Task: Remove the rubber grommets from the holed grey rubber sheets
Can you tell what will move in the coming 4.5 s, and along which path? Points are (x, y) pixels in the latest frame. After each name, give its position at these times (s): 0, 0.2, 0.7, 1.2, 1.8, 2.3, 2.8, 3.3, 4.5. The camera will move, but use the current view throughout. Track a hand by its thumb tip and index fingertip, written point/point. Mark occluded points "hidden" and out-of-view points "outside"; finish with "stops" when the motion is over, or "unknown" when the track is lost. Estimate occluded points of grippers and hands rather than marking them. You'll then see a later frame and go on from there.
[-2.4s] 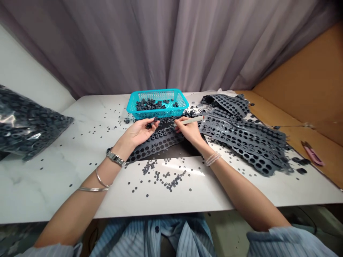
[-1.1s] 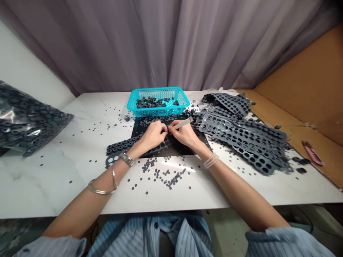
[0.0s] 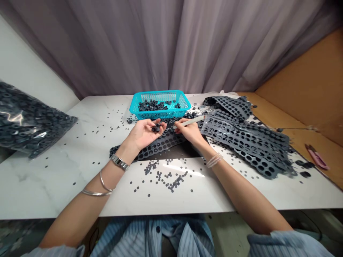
cream pen-shaped tool: (192, 121) (188, 123) (183, 125) (188, 122) (191, 122) (190, 121) (184, 126) (181, 127) (184, 124)
small handful of black rubber grommets: (156, 128) (152, 127) (164, 128) (147, 127) (146, 121) hidden hidden hidden hidden
left hand: (156, 124)/(157, 119) (158, 119)/(160, 119) (167, 131)/(168, 131) (154, 119)/(153, 119) (149, 113)/(150, 109) (144, 81)/(142, 85) (164, 136)/(166, 132) (164, 130)/(164, 132) (160, 128)/(162, 127)
right hand: (175, 123)/(176, 127) (172, 125)/(173, 129) (171, 126)/(171, 132) (173, 123)/(173, 128) (175, 123)/(175, 127) (175, 123)/(175, 129) (169, 129)/(170, 135) (168, 130)/(170, 136) (169, 126)/(169, 131)

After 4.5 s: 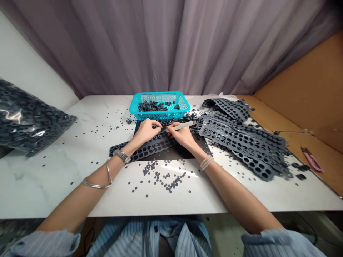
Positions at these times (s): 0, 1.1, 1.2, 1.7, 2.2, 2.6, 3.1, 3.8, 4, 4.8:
cream pen-shaped tool: (183, 126) (187, 124) (187, 124) (182, 128) (177, 130) (183, 127) (187, 125) (180, 127) (177, 127) (183, 124)
small handful of black rubber grommets: (155, 126) (153, 124) (153, 123) (156, 129) (159, 135) (146, 126) (153, 122) (157, 129) (159, 131) (150, 127)
left hand: (159, 128)/(162, 127) (153, 121)/(155, 119) (153, 121)/(154, 119) (153, 130)/(157, 129) (160, 136)/(162, 138) (150, 121)/(149, 120) (151, 122)/(152, 119) (160, 130)/(160, 129) (160, 132)/(160, 131) (153, 123)/(153, 121)
right hand: (168, 127)/(168, 132) (171, 123)/(171, 128) (171, 123)/(171, 128) (166, 130)/(167, 134) (164, 132)/(166, 138) (166, 128)/(166, 134) (169, 125)/(170, 130) (165, 128)/(165, 133) (164, 129)/(164, 134) (168, 124)/(167, 129)

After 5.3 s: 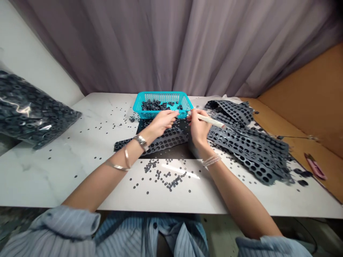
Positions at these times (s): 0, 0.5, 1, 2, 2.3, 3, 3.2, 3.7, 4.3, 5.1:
cream pen-shaped tool: (208, 119) (202, 123) (180, 128) (182, 127) (187, 125) (179, 128) (176, 129) (185, 124) (187, 125) (180, 131)
black rubber grommet: hidden hidden hidden (155, 125) (156, 126) (158, 130) (154, 130) (145, 130) (148, 133) (153, 136)
left hand: (180, 112)/(178, 116) (149, 81)/(152, 86) (158, 133)/(160, 131) (154, 126)/(156, 123) (155, 126)/(156, 125) (160, 132)/(161, 131) (160, 133)/(161, 135) (151, 123)/(151, 121) (154, 122)/(153, 124) (153, 122)/(161, 126)
right hand: (195, 110)/(190, 115) (189, 112)/(186, 118) (165, 131)/(165, 136) (167, 130)/(167, 135) (171, 124)/(171, 129) (165, 129)/(165, 134) (163, 130)/(164, 135) (168, 127)/(168, 132) (170, 124)/(171, 130) (180, 123)/(179, 124)

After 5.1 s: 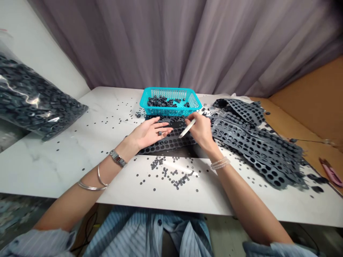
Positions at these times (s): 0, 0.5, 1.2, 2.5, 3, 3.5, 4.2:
cream pen-shaped tool: (188, 128) (188, 127) (176, 139) (185, 129) (188, 128) (194, 125) (173, 138)
small handful of black rubber grommets: hidden hidden hidden hidden (157, 121) (161, 123) (165, 125)
left hand: (161, 118)/(168, 122) (158, 120)/(168, 120) (160, 114)/(170, 116) (167, 137)/(167, 138) (160, 122)/(160, 121) (161, 121)/(161, 122) (165, 122)/(163, 125)
right hand: (188, 120)/(187, 121) (189, 117)/(187, 119) (167, 130)/(165, 131) (170, 130)/(173, 135) (172, 128)/(174, 132) (176, 123)/(178, 128) (164, 128)/(166, 129)

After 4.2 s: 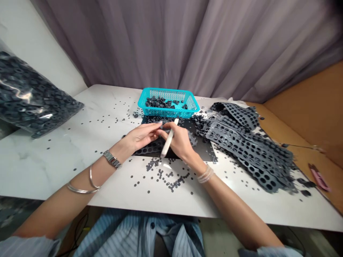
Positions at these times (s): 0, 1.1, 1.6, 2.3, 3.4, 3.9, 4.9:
cream pen-shaped tool: (169, 139) (185, 127) (182, 129) (190, 128) (181, 132) (178, 133) (193, 122)
small handful of black rubber grommets: (161, 126) hidden hidden (157, 122) hidden hidden (153, 125)
left hand: (162, 123)/(160, 126) (162, 132)/(164, 129) (162, 132)/(162, 132) (157, 121)/(158, 119) (159, 135)/(161, 133) (160, 135)/(161, 137) (154, 125)/(154, 120)
right hand: (160, 129)/(162, 130) (167, 127)/(168, 129) (166, 129)/(165, 134) (173, 125)/(171, 128) (164, 132)/(166, 137) (164, 133)/(165, 139) (173, 117)/(173, 122)

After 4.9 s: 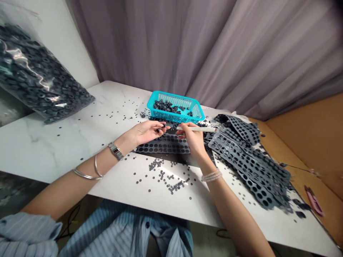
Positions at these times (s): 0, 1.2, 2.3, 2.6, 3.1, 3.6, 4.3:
cream pen-shaped tool: (199, 129) (183, 132) (191, 131) (186, 133) (181, 136) (184, 133) (193, 132)
small handful of black rubber grommets: (161, 127) hidden (157, 128) (158, 131) (159, 135) (158, 132) (155, 128)
left hand: (162, 126)/(163, 122) (167, 133)/(166, 135) (163, 124)/(164, 119) (162, 123)/(162, 125) (160, 137)/(162, 136) (162, 121)/(161, 122) (163, 121)/(164, 122)
right hand: (182, 122)/(180, 127) (170, 132)/(170, 137) (173, 128)/(174, 133) (169, 132)/(169, 137) (167, 135)/(167, 140) (168, 132)/(168, 137) (174, 128)/(175, 133)

